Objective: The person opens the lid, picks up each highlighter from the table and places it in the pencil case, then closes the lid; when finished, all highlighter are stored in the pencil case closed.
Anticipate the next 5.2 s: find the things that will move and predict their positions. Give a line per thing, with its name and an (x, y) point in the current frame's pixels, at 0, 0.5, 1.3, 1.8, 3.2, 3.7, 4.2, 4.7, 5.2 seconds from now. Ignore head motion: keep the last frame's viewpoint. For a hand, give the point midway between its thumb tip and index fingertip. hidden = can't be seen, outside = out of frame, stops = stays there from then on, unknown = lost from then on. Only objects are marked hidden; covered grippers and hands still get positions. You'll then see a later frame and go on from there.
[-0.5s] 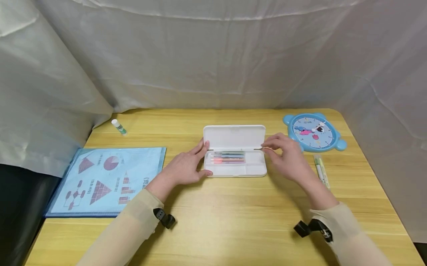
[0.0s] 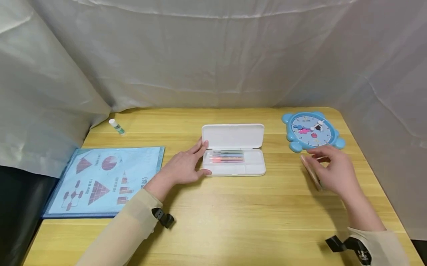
orange highlighter: (310, 171) (310, 173) (293, 164) (261, 159) (226, 173) stops
right hand: (307, 155) (308, 176) (294, 167) (261, 159) (230, 171) (247, 165) (287, 161) (310, 169) (316, 177)

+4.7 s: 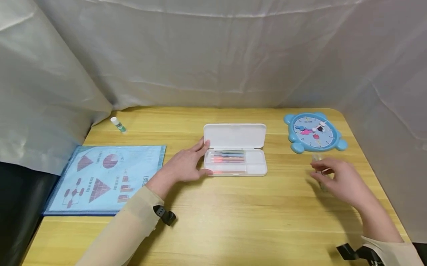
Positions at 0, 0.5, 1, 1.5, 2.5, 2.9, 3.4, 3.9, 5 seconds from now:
white highlighter with green cap: (318, 170) (319, 171) (316, 173) (310, 171) (278, 154) (255, 154) (235, 157) (228, 160) (227, 168)
right hand: (312, 170) (318, 178) (315, 179) (313, 178) (283, 159) (262, 159) (240, 160) (232, 163) (247, 167)

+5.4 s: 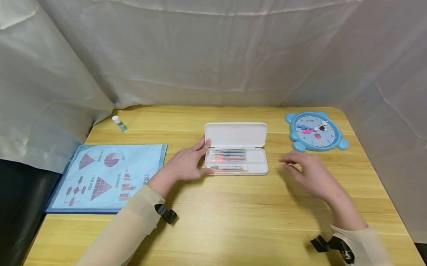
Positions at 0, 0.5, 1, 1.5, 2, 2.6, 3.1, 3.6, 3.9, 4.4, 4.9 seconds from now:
yellow highlighter: (324, 170) (324, 170) (327, 172) (326, 171) (328, 162) (299, 147) (263, 150) (239, 155) (231, 160) (228, 163) (228, 164)
right hand: (282, 164) (327, 169) (334, 178) (332, 179) (336, 170) (306, 155) (270, 154) (247, 158) (237, 162) (235, 164) (235, 165)

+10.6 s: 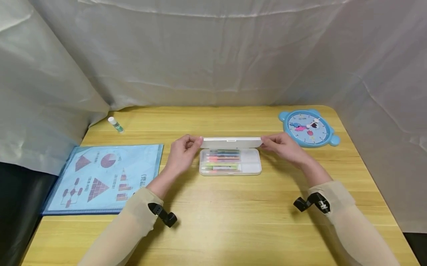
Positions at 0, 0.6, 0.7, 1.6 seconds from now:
left hand: (203, 141) (207, 146) (207, 147) (209, 161)
right hand: (260, 141) (259, 147) (258, 147) (254, 160)

